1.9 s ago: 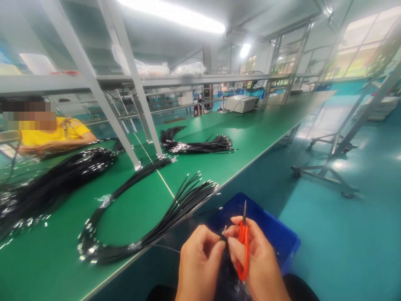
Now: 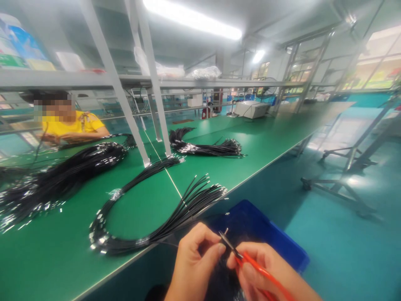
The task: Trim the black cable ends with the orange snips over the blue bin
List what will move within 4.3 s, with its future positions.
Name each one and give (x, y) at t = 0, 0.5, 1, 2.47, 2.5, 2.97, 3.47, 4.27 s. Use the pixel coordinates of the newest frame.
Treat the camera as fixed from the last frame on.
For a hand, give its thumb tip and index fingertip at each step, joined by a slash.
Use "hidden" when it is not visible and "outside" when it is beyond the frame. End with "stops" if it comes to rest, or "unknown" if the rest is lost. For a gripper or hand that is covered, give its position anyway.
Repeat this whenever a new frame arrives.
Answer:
orange-handled snips: (249, 261) (254, 248) (248, 250) (240, 262) (241, 262) (255, 252) (275, 249) (284, 246)
black cable: (222, 241) (220, 240) (222, 245) (214, 242) (214, 242) (217, 242) (233, 250) hidden
left hand: (221, 244)/(218, 250) (219, 244)/(217, 252) (225, 250)/(218, 257) (215, 245)/(213, 252) (215, 245)/(213, 252) (217, 245)/(212, 251) (230, 255)/(234, 268) (194, 221)/(198, 222)
right hand: (241, 262)/(230, 266) (234, 250)/(237, 239) (223, 237)/(231, 233) (225, 274)/(217, 270) (225, 274)/(217, 270) (237, 260)/(235, 255) (265, 243)/(266, 233) (263, 223)/(265, 220)

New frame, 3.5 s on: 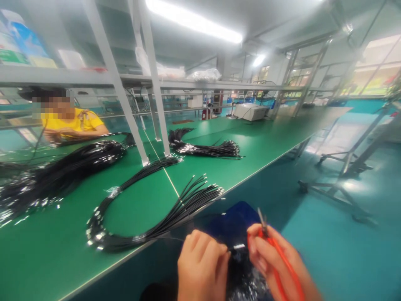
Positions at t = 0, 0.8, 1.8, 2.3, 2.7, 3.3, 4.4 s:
orange-handled snips: (271, 248) (280, 245) (261, 257) (253, 253) (253, 252) (251, 255) (249, 248)
black cable: hidden (205, 214) (233, 252) (226, 248) (227, 247) (224, 243) (224, 244)
left hand: (226, 254)/(230, 266) (192, 220)/(196, 221) (232, 259)/(226, 263) (231, 255)/(216, 258) (232, 255)/(216, 257) (224, 234)/(224, 245) (228, 246)/(225, 250)
right hand: (260, 242)/(262, 233) (259, 222)/(262, 220) (238, 236)/(245, 231) (236, 237)/(236, 229) (233, 237)/(238, 233) (230, 237)/(234, 236) (228, 230)/(234, 227)

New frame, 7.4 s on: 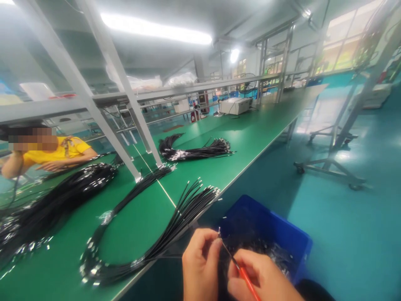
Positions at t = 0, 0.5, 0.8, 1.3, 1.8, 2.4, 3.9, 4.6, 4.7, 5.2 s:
orange-handled snips: (244, 273) (250, 252) (252, 252) (251, 252) (250, 255) (251, 262) (291, 240) (288, 238) (290, 235) (247, 235)
black cable: (220, 237) (229, 245) (229, 245) (230, 245) (229, 245) (215, 240) (236, 258) hidden hidden hidden
black cable: hidden hidden hidden hidden hidden hidden hidden (224, 253) (224, 253) (220, 233)
left hand: (218, 238)/(221, 240) (227, 245)/(231, 253) (227, 245)/(229, 254) (227, 246)/(229, 257) (226, 248)/(230, 258) (217, 242)/(218, 248) (224, 247)/(226, 246) (221, 235)/(218, 225) (221, 230)/(219, 226) (221, 238)/(218, 241)
right hand: (227, 280)/(233, 279) (229, 233)/(234, 232) (232, 243)/(234, 235) (229, 237)/(236, 232) (230, 237)/(234, 236) (232, 272)/(230, 265) (265, 228)/(261, 222) (263, 217)/(262, 214) (262, 213)/(263, 211) (226, 226)/(234, 218)

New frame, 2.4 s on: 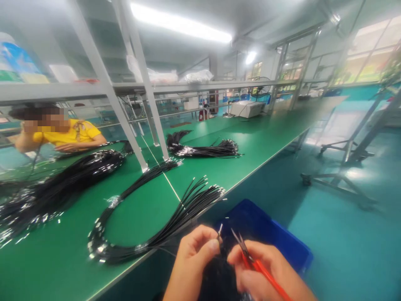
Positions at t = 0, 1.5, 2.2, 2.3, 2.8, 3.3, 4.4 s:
orange-handled snips: (254, 263) (297, 248) (295, 246) (297, 243) (251, 237) (255, 238) (249, 234)
black cable: (218, 237) (234, 259) hidden hidden hidden hidden hidden
black cable: hidden hidden (221, 253) (221, 252) (222, 232) (227, 237) (223, 229)
left hand: (220, 240)/(220, 246) (223, 246)/(225, 246) (220, 234)/(217, 225) (220, 229)/(219, 225) (223, 236)/(220, 239) (224, 240)/(228, 246) (226, 220)/(222, 226)
right hand: (234, 270)/(231, 263) (271, 232)/(267, 226) (271, 221)/(269, 218) (270, 217)/(270, 216) (230, 225)/(238, 218) (233, 220)/(240, 219) (229, 224)/(231, 221)

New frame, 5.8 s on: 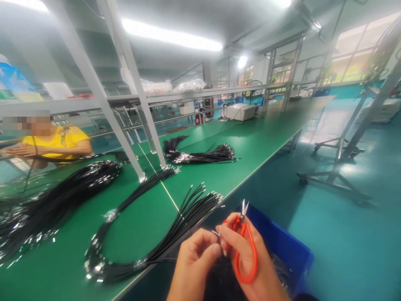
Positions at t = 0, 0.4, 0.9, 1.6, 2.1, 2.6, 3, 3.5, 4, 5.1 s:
orange-handled snips: (244, 241) (248, 247) (238, 256) (235, 248) (230, 266) (230, 262) (236, 258) (236, 262) (244, 262) (245, 252)
black cable: (219, 239) (218, 238) (217, 236) (219, 236) (209, 233) (216, 236) (216, 234) (218, 237) (220, 234) (225, 240)
left hand: (223, 243)/(220, 250) (222, 241)/(217, 247) (216, 240)/(218, 236) (221, 242)/(227, 244) (210, 233)/(214, 234) (215, 238)/(221, 243) (216, 236)/(221, 239) (216, 238)/(221, 242) (219, 236)/(224, 238) (223, 243)/(227, 252)
right hand: (222, 225)/(228, 223) (225, 231)/(229, 225) (226, 236)/(225, 234) (224, 237)/(219, 235) (211, 268)/(216, 273) (210, 258)/(214, 266) (214, 254)/(221, 265) (214, 259)/(221, 270) (223, 258)/(231, 260) (226, 236)/(232, 230)

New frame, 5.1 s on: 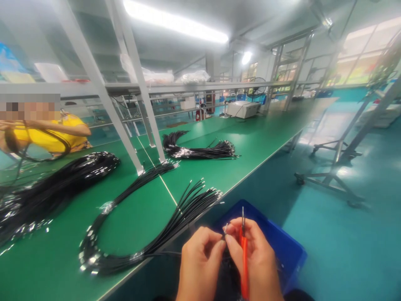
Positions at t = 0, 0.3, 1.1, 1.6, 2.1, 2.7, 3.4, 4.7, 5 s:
orange-handled snips: (244, 249) (241, 251) (240, 257) (239, 254) (259, 248) (261, 259) (248, 258) hidden hidden
black cable: (224, 237) (225, 237) (212, 235) (214, 236) (218, 236) (224, 236) (222, 237) (169, 208) (207, 202)
left hand: (222, 239)/(225, 248) (223, 240)/(227, 251) (212, 236)/(214, 244) (215, 238)/(216, 245) (215, 241)/(217, 245) (219, 238)/(222, 246) (219, 240)/(221, 248) (163, 218)/(168, 219) (198, 214)/(201, 208)
right hand: (225, 232)/(231, 227) (228, 231)/(230, 228) (230, 268)/(221, 269) (223, 262)/(218, 262) (239, 259)/(235, 252) (244, 267)/(242, 271) (240, 262)/(229, 267) unknown

